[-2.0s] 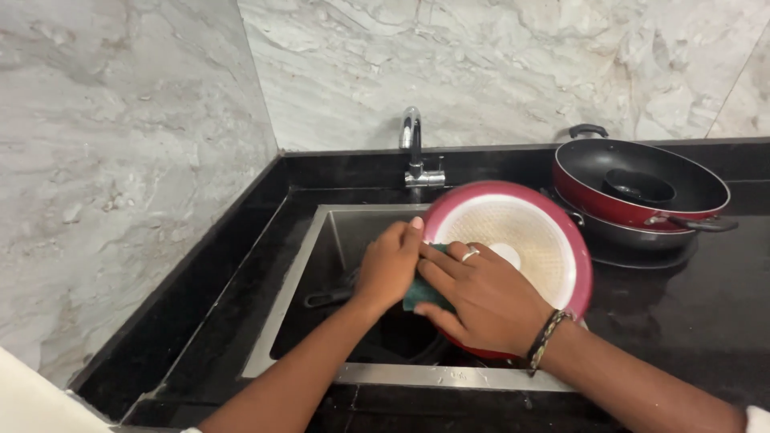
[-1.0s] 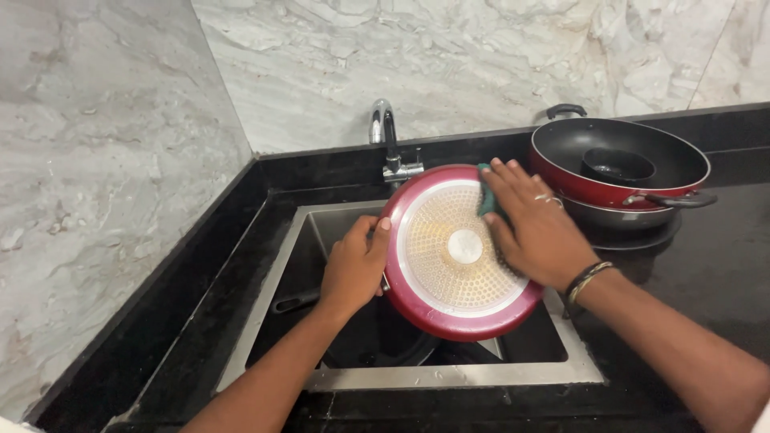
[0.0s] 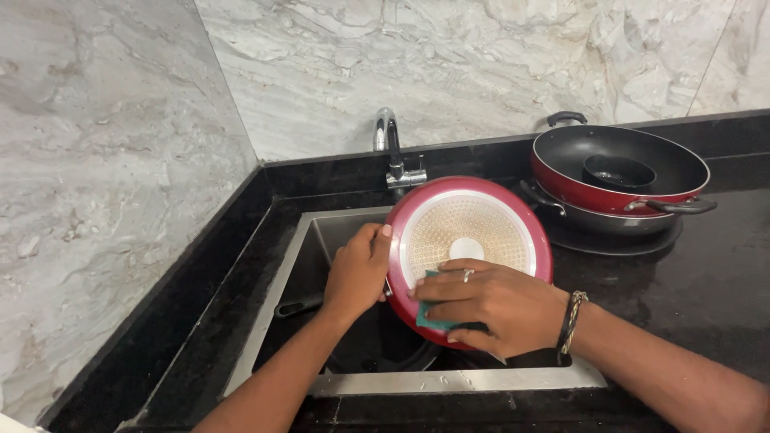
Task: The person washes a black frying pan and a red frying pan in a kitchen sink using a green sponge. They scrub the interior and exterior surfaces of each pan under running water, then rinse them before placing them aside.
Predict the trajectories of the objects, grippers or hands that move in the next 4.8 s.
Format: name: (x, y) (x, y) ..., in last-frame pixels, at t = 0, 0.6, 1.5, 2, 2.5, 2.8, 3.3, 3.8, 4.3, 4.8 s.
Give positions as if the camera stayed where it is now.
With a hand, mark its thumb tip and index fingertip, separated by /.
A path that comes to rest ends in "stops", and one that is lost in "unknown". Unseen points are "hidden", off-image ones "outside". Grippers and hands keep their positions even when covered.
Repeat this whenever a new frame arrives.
green sponge: (436, 303) (479, 242) (474, 228) (456, 282) (427, 331) (461, 256) (463, 249) (482, 232) (486, 254) hidden
right hand: (455, 341)/(428, 320) (477, 261)/(460, 214) (482, 238)/(468, 211) (474, 290)/(452, 279) (446, 343)/(432, 345) (473, 269)/(456, 258) (467, 288)/(451, 274) (470, 286)/(450, 272) (461, 296)/(449, 271) (470, 298)/(451, 273)

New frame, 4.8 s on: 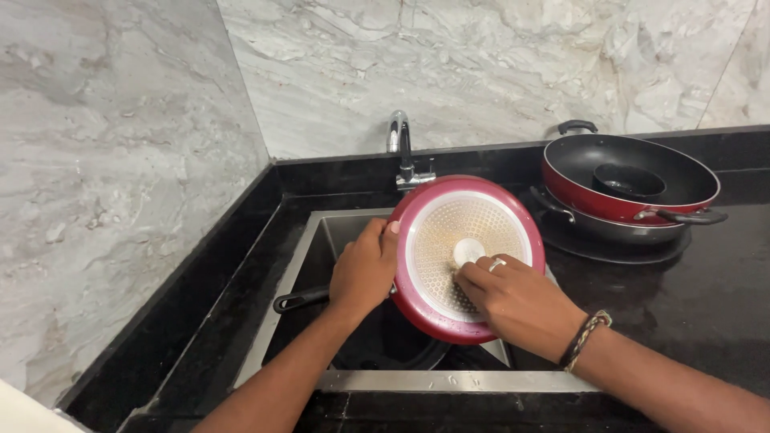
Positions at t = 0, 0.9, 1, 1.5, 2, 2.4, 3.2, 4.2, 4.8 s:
red frying pan with black interior: (467, 257) (467, 258) (468, 258) (468, 257) (469, 259) (469, 260) (466, 265) (476, 264) (460, 228)
green sponge: hidden hidden hidden (518, 327) (513, 230) (430, 272) (490, 207) (490, 204) (546, 216)
left hand: (394, 224)/(392, 231) (397, 224)/(394, 232) (397, 224)/(394, 233) (397, 224)/(395, 234) (397, 224)/(393, 232) (395, 225)/(393, 236) (403, 233)/(391, 238) (407, 230)/(401, 231) (399, 217)/(384, 210)
right hand: (479, 299)/(460, 274) (478, 292)/(449, 267) (481, 290)/(450, 267) (492, 282)/(473, 259) (504, 220)/(517, 196) (449, 301)/(429, 290) (495, 229)/(493, 189) (479, 235)/(478, 206) (552, 186)/(515, 189)

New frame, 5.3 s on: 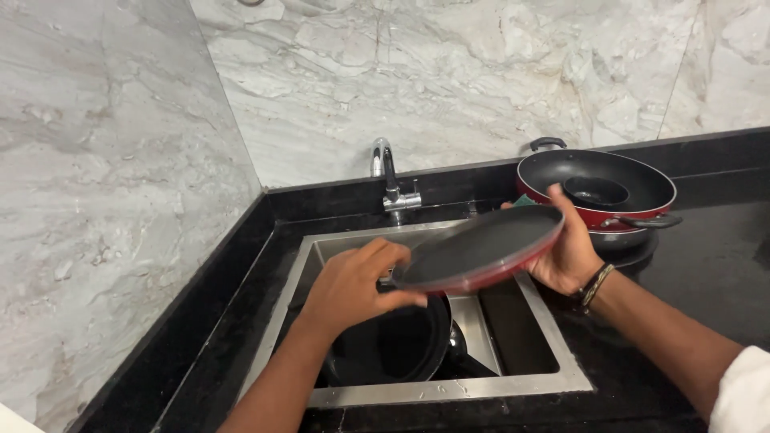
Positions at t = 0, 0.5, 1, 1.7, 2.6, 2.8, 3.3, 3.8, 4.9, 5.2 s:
red frying pan with black interior: (479, 249) (457, 273) (446, 277) (453, 277) (450, 276) (447, 277) (450, 276) (450, 276) (444, 275) (423, 237)
green sponge: (523, 202) (525, 211) (498, 232) hidden (476, 209) (503, 235) (495, 224) (384, 239) (480, 224) (485, 215)
left hand: (425, 307)/(404, 262) (400, 308)/(380, 225) (374, 289)/(358, 282) (367, 278)/(357, 280) (376, 284)/(357, 282) (378, 286)/(358, 284) (380, 286)/(361, 285) (360, 277)/(357, 279) (372, 280)/(353, 281) (364, 260)/(340, 266)
right hand: (557, 185)/(503, 209) (517, 237)/(509, 223) (487, 205)/(485, 222) (376, 254)/(401, 251) (476, 217)/(481, 222) (499, 238)/(504, 250) (490, 229)/(495, 218) (397, 254)/(393, 234) (487, 216)/(482, 209) (494, 206)/(493, 216)

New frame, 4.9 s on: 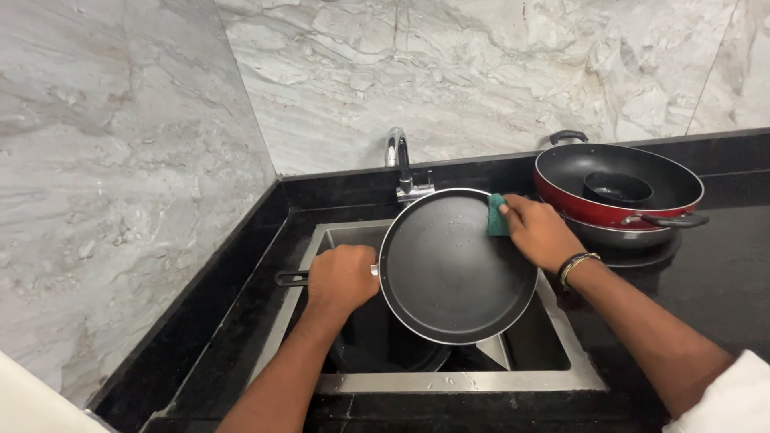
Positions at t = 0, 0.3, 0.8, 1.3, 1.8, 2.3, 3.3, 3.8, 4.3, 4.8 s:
red frying pan with black interior: (458, 266) (438, 227) (423, 198) (462, 186) (464, 166) (503, 160) (472, 173) (456, 190) (445, 197) (443, 208)
green sponge: (497, 215) (503, 206) (488, 225) (527, 197) (516, 214) (461, 245) (526, 216) (519, 219) (508, 226) (509, 223)
left hand: (386, 268)/(367, 268) (378, 248)/(355, 253) (358, 237)/(348, 240) (395, 284)/(364, 295) (407, 273)/(384, 287) (455, 280)/(448, 290) (396, 285)/(374, 288) (379, 256)/(356, 253) (383, 246)/(354, 258) (365, 260)/(350, 248)
right hand: (504, 207)/(499, 201) (512, 197)/(510, 208) (493, 214)/(481, 226) (532, 188)/(523, 192) (522, 205)/(509, 214) (468, 235)/(453, 265) (527, 207)/(516, 208) (519, 216)/(516, 205) (506, 226)/(504, 221) (509, 217)/(504, 217)

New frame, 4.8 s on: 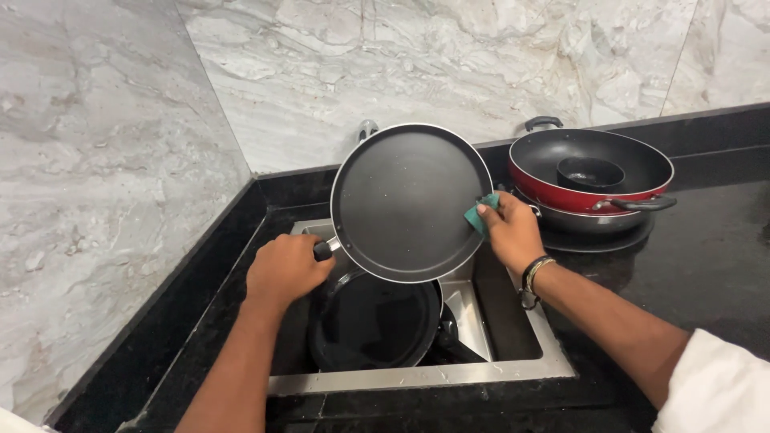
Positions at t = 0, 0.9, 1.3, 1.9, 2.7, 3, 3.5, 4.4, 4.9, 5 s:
red frying pan with black interior: (413, 202) (435, 277) (427, 301) (431, 272) (412, 237) (441, 270) (427, 241) (423, 225) (409, 214) (387, 191)
green sponge: (481, 213) (432, 211) (370, 275) (360, 284) (425, 249) (422, 252) (447, 276) (462, 214) (463, 198) (451, 207)
left hand: (334, 259)/(320, 248) (337, 287)/(334, 268) (327, 291)/(330, 278) (330, 288)/(331, 266) (325, 282)/(321, 270) (341, 292)/(341, 271) (339, 280)/(332, 276) (359, 262)/(335, 285) (355, 217)/(353, 212) (333, 204)/(335, 200)
right hand: (480, 208)/(476, 208) (444, 212)/(424, 197) (382, 270)/(367, 269) (365, 312)/(342, 271) (440, 275)/(418, 239) (426, 272)/(412, 227) (440, 274)/(440, 261) (470, 188)/(461, 176) (475, 173)/(468, 160) (465, 187)/(455, 187)

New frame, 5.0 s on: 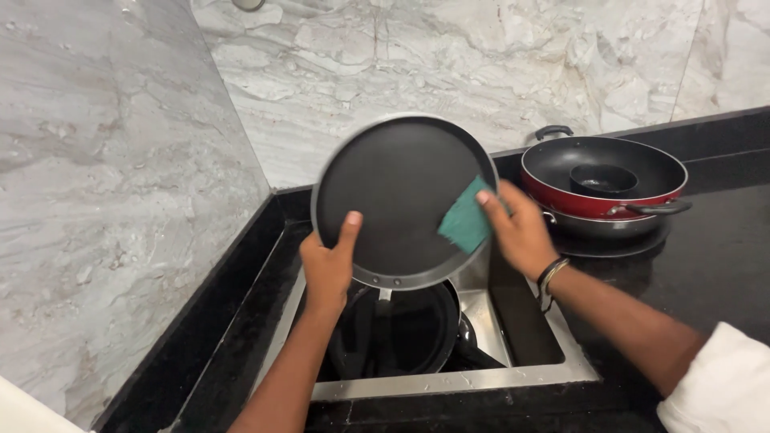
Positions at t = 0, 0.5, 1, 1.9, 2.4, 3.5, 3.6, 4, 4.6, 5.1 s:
red frying pan with black interior: (405, 202) (408, 206) (410, 203) (351, 271) (345, 269) (330, 268) (329, 269) (331, 269) (341, 278) (342, 282)
green sponge: (468, 216) (475, 224) (474, 224) (459, 250) (452, 297) (486, 273) (487, 272) (472, 271) (451, 278) (459, 285)
left hand: (355, 215)/(356, 211) (343, 212)/(341, 198) (383, 153)/(356, 134) (296, 226)/(291, 238) (294, 219)/(286, 236) (277, 227)/(270, 240) (276, 228)/(270, 248) (272, 226)/(266, 247) (291, 233)/(285, 249) (288, 233)/(283, 250)
right hand: (482, 197)/(472, 197) (483, 200)/(477, 193) (485, 199)/(480, 192) (460, 233)/(454, 236) (451, 281)/(439, 273) (484, 277)/(491, 287) (485, 277)/(490, 287) (451, 273)/(488, 290) (447, 293)/(442, 291) (453, 300)/(453, 308)

